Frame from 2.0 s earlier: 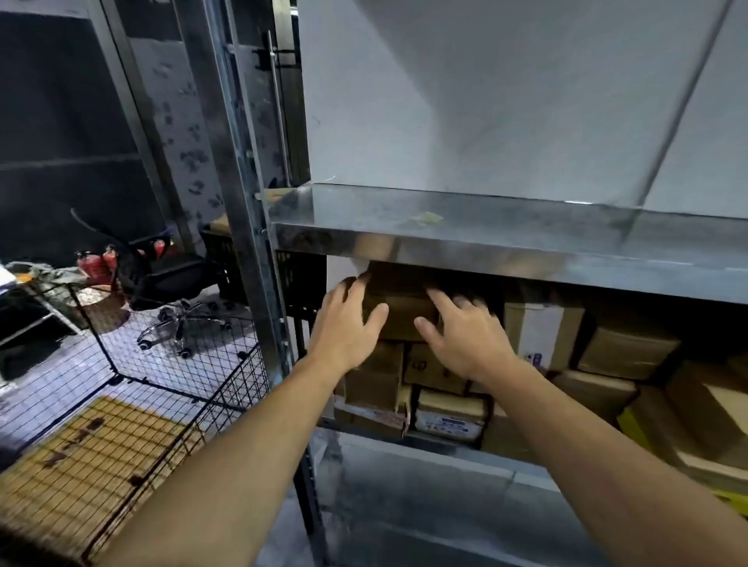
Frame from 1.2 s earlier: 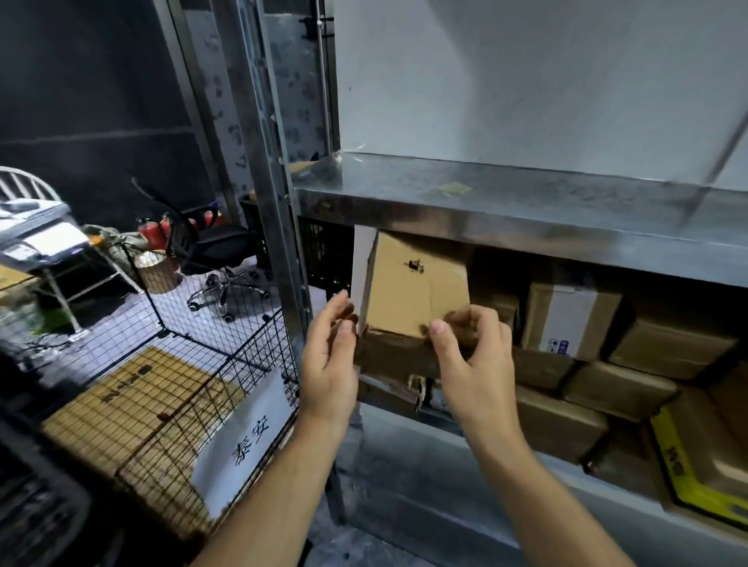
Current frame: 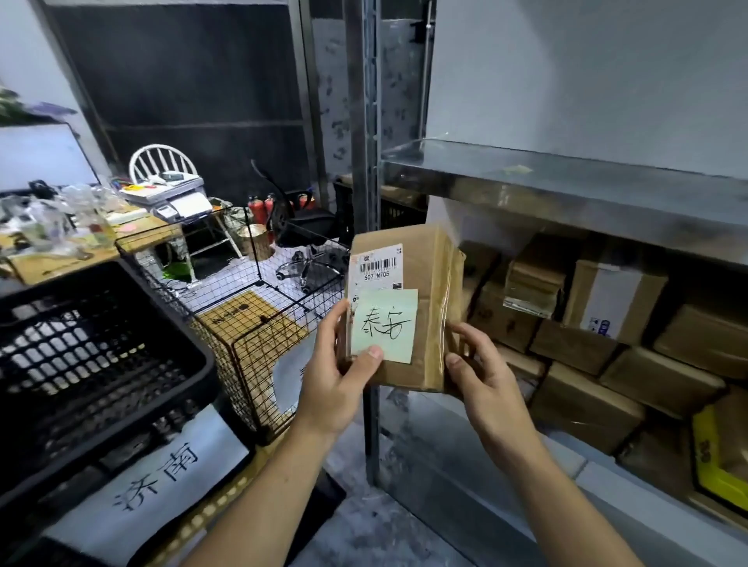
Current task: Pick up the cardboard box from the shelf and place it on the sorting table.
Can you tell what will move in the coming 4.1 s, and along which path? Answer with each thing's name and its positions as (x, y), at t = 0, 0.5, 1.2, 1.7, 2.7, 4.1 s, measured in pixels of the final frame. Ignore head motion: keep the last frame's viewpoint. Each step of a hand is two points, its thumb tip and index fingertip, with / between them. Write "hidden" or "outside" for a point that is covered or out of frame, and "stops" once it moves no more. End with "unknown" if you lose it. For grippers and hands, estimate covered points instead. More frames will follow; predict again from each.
cardboard box with square green note: (403, 309) (280, 256) (233, 252) (208, 286) (190, 321) (199, 318)
left hand: (380, 349)/(352, 304) (256, 294)/(229, 255) (176, 277)/(163, 260) (170, 270)/(151, 257) (164, 267)/(147, 260) (311, 256)/(316, 225)
right hand: (448, 352)/(443, 321) (285, 275)/(318, 241) (240, 250)/(253, 235) (214, 276)/(221, 268) (199, 310)/(204, 303) (352, 303)/(371, 277)

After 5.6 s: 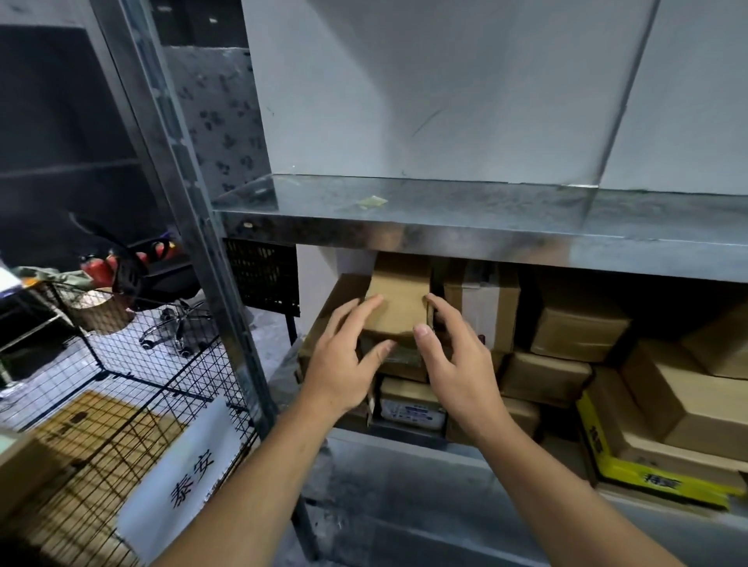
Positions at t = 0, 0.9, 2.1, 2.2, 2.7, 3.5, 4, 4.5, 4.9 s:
small cardboard box with green label: (397, 304) (384, 330) (122, 335) (91, 333) (16, 359) (52, 411) (46, 433) (49, 428) (51, 420)
left hand: (390, 341)/(380, 296) (363, 357)/(343, 317) (71, 383)/(39, 332) (7, 383)/outside outside outside outside outside outside
right hand: (419, 325)/(427, 292) (392, 354)/(410, 316) (138, 359)/(153, 313) (99, 355)/(117, 311) (21, 365)/(20, 333) (54, 394)/(50, 382) (44, 409)/(49, 405) (40, 398)/(47, 395) (42, 379)/(56, 368)

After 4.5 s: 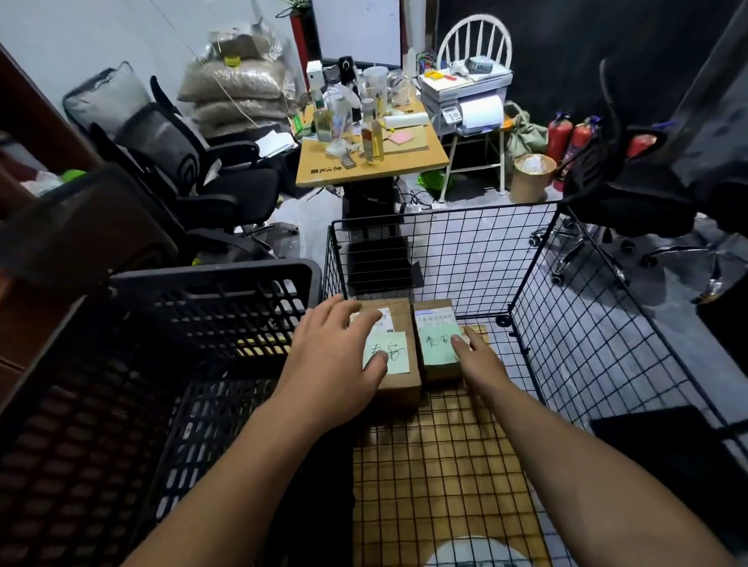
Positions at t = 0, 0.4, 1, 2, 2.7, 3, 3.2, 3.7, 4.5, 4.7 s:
left hand: (386, 344)/(380, 297) (386, 360)/(384, 308) outside unknown
right hand: (454, 335)/(460, 326) (475, 364)/(492, 343) outside unknown

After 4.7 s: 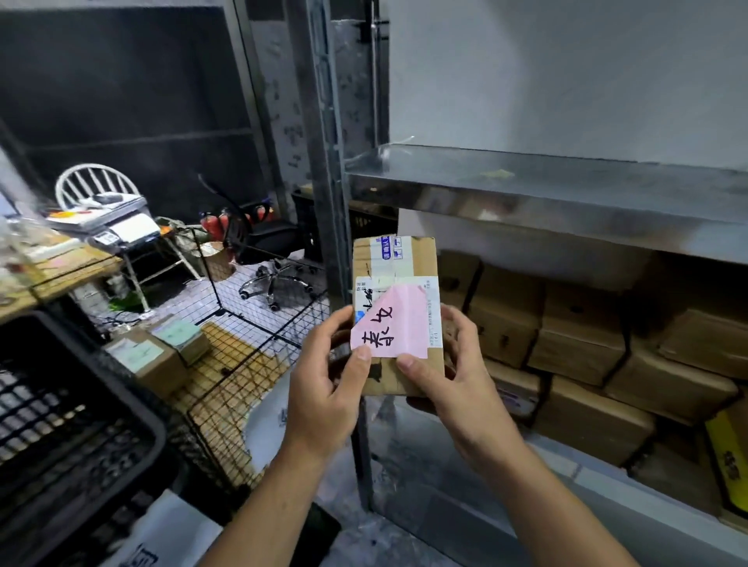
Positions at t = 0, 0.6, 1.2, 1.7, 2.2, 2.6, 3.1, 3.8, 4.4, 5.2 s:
cardboard box with pink note: (397, 316) (228, 265) (209, 289) (208, 311) (211, 322) (207, 317) stops
left hand: (363, 345)/(351, 310) (150, 307)/(146, 283) (136, 311)/(121, 295) (128, 309)/(111, 298) (131, 313)/(109, 300) (127, 313)/(110, 301) (127, 305)/(116, 291) (225, 314)/(225, 284) (462, 328)/(465, 290) (701, 346)/(689, 296)
right hand: (397, 360)/(435, 303) (234, 284)/(250, 250) (208, 282)/(215, 268) (207, 302)/(212, 293) (215, 316)/(220, 307) (210, 302)/(221, 294) (204, 303)/(211, 293) (284, 329)/(301, 302) (532, 363)/(557, 327) outside

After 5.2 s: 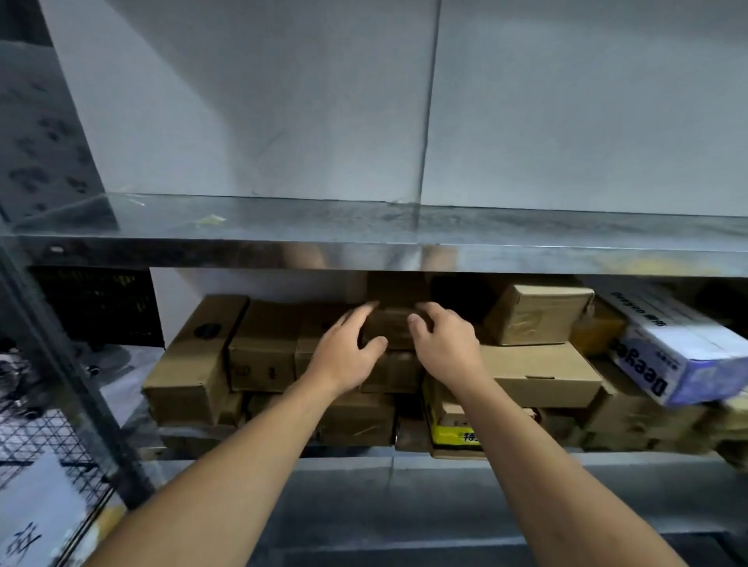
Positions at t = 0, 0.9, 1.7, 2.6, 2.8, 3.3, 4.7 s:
taped cardboard box with long green label: (395, 316) (355, 345) (332, 363) (166, 383) (61, 387) outside outside
left hand: (385, 335)/(376, 298) (346, 384)/(337, 357) (310, 390)/(282, 351) (149, 432)/(122, 383) (1, 443)/outside outside outside
right hand: (412, 312)/(418, 302) (385, 371)/(399, 333) (364, 386)/(375, 354) (195, 403)/(234, 353) (96, 408)/(150, 350) outside outside

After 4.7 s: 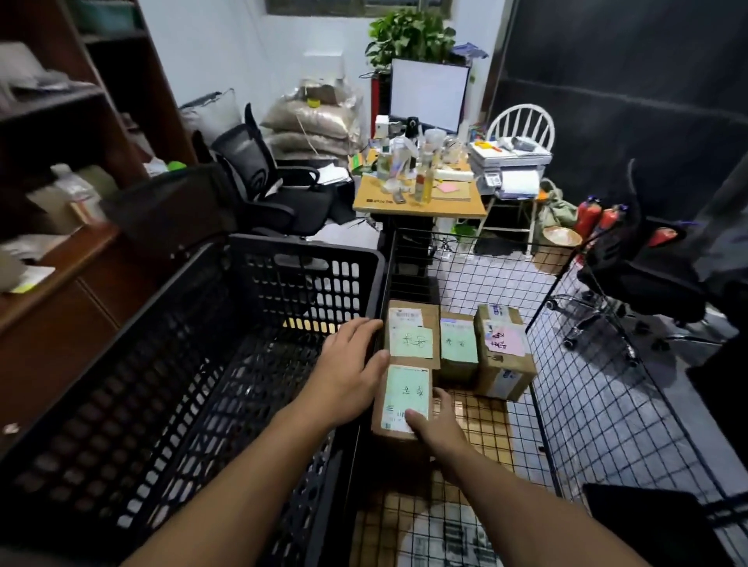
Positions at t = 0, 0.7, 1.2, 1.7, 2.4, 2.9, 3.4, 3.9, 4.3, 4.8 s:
taped cardboard box with long green label: (404, 403) (403, 412) (405, 421) (405, 421) (405, 421) hidden hidden hidden hidden hidden
left hand: (383, 348)/(379, 316) (381, 352)/(377, 317) (388, 345)/(382, 313) (404, 358)/(413, 312) outside unknown
right hand: (404, 414)/(431, 389) (406, 425)/(429, 397) (420, 395)/(439, 379) (460, 392)/(489, 369) unknown

